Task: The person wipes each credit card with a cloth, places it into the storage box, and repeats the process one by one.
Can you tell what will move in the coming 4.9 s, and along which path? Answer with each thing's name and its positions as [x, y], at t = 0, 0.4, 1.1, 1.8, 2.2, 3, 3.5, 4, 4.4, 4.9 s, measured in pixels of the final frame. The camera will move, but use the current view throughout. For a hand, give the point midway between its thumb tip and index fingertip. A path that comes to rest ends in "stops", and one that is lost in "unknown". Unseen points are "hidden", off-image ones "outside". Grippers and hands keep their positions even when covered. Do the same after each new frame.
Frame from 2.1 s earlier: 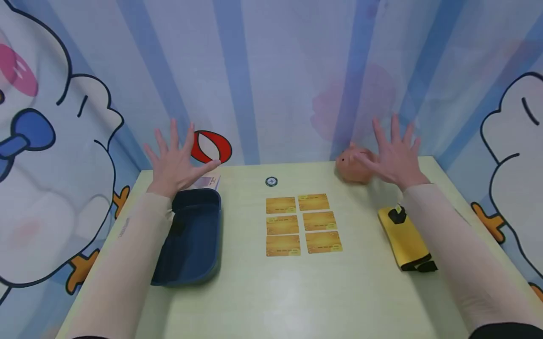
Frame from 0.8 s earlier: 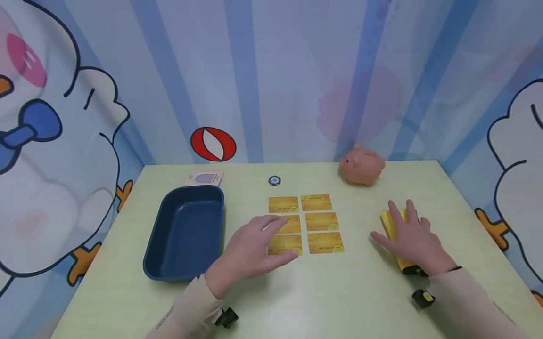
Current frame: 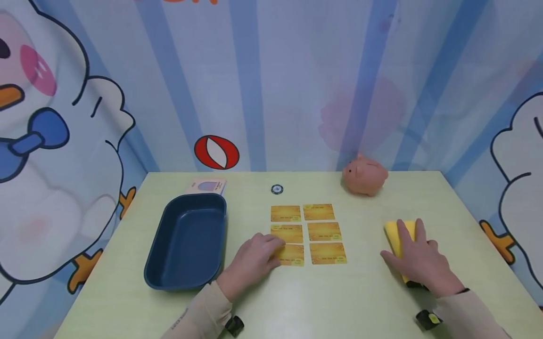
yellow cloth with black trim: [406, 249] [405, 249] [403, 248] [402, 247] [402, 246] [391, 232] [367, 214] [334, 202] [317, 197] [305, 196]
gold credit card: [288, 255] [288, 255] [289, 261] [290, 263] [291, 263] [295, 243] [298, 224] [300, 210] [299, 208] hidden
left hand: [282, 248] [281, 248] [284, 251] [284, 253] [285, 251] [287, 232] [290, 217] [293, 204] [296, 197] [294, 192]
right hand: [382, 232] [382, 231] [382, 231] [381, 230] [382, 229] [372, 211] [349, 197] [321, 192] [303, 195] [292, 197]

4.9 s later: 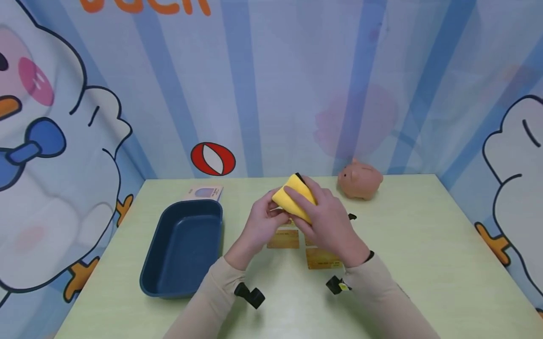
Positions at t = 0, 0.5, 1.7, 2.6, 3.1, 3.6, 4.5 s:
yellow cloth with black trim: [296, 200] [295, 201] [313, 192] [324, 190] [324, 190] [324, 190] [317, 195]
gold credit card: hidden hidden [286, 197] [289, 203] [277, 209] [292, 209] [294, 204]
left hand: [289, 197] [288, 196] [278, 190] [278, 199] [283, 203] [286, 205] [286, 201]
right hand: [287, 201] [286, 203] [303, 193] [314, 186] [313, 186] [313, 186] [306, 192]

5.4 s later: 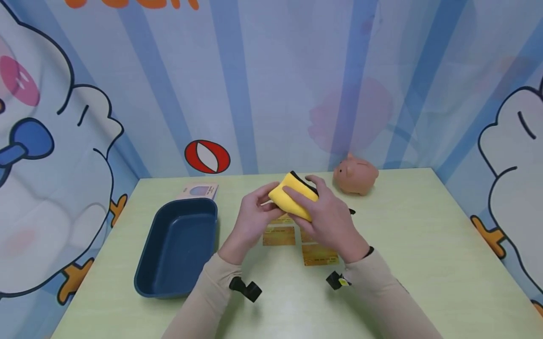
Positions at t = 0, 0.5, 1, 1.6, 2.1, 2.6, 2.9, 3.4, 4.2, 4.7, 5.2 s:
yellow cloth with black trim: [294, 197] [304, 191] [310, 188] [315, 186] [316, 185] [317, 185] [317, 186] [317, 186] [317, 186] [321, 183] [322, 183]
gold credit card: [283, 197] [279, 195] [281, 195] [234, 191] [194, 204] [196, 221] [200, 223] [204, 224] [203, 227] stops
left hand: [282, 192] [276, 191] [270, 191] [228, 187] [192, 197] [193, 211] [200, 214] [202, 214] [201, 211] [201, 204] [238, 192]
right hand: [286, 201] [294, 195] [301, 191] [305, 188] [306, 188] [307, 187] [307, 188] [306, 188] [307, 188] [311, 186] [312, 186]

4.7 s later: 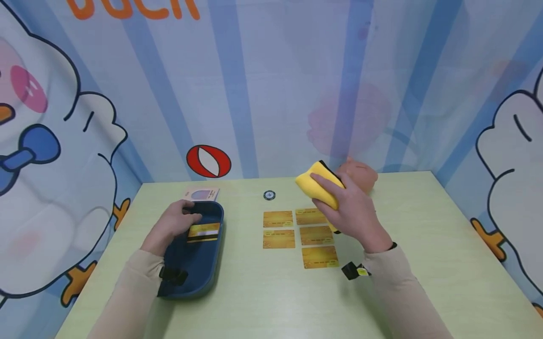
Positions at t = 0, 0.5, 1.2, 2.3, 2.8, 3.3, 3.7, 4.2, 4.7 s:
gold credit card: [279, 239] [279, 239] [279, 239] [279, 239] [280, 239] [281, 239] [280, 239] [277, 239] [281, 227]
left hand: [202, 207] [238, 194] [280, 217] [277, 232] [277, 233] [277, 233] [275, 232] [275, 231] [278, 220]

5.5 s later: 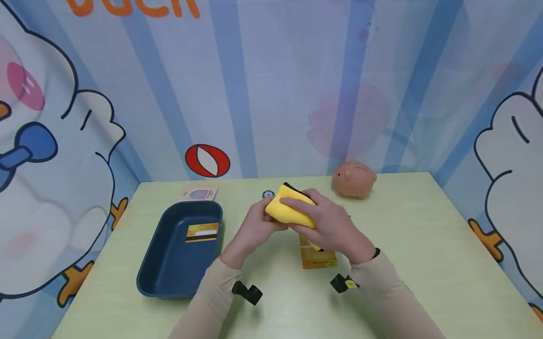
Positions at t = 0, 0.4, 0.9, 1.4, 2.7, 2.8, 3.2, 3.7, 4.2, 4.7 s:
yellow cloth with black trim: [292, 206] [287, 211] [293, 206] [302, 201] [314, 194] stops
left hand: [287, 208] [286, 207] [282, 201] [275, 195] [268, 197] [267, 197] [273, 204] stops
right hand: [285, 211] [281, 214] [287, 210] [294, 206] [305, 199] stops

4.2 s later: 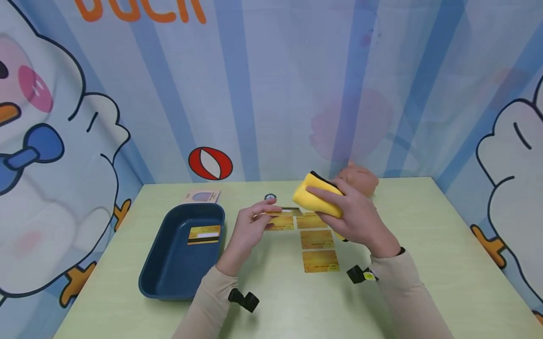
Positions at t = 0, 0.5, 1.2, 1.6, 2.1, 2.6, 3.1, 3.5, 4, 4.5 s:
yellow cloth with black trim: [319, 196] [318, 196] [313, 200] [306, 204] [302, 207] [295, 213] [289, 214] [290, 213] [299, 207] [305, 203]
left hand: [275, 209] [278, 206] [278, 205] [280, 205] [285, 206] [291, 213] [287, 211] [288, 208] [282, 203] [275, 199]
right hand: [309, 200] [309, 200] [305, 203] [298, 208] [294, 211] [289, 216] [279, 219] [283, 215] [291, 210] [295, 207]

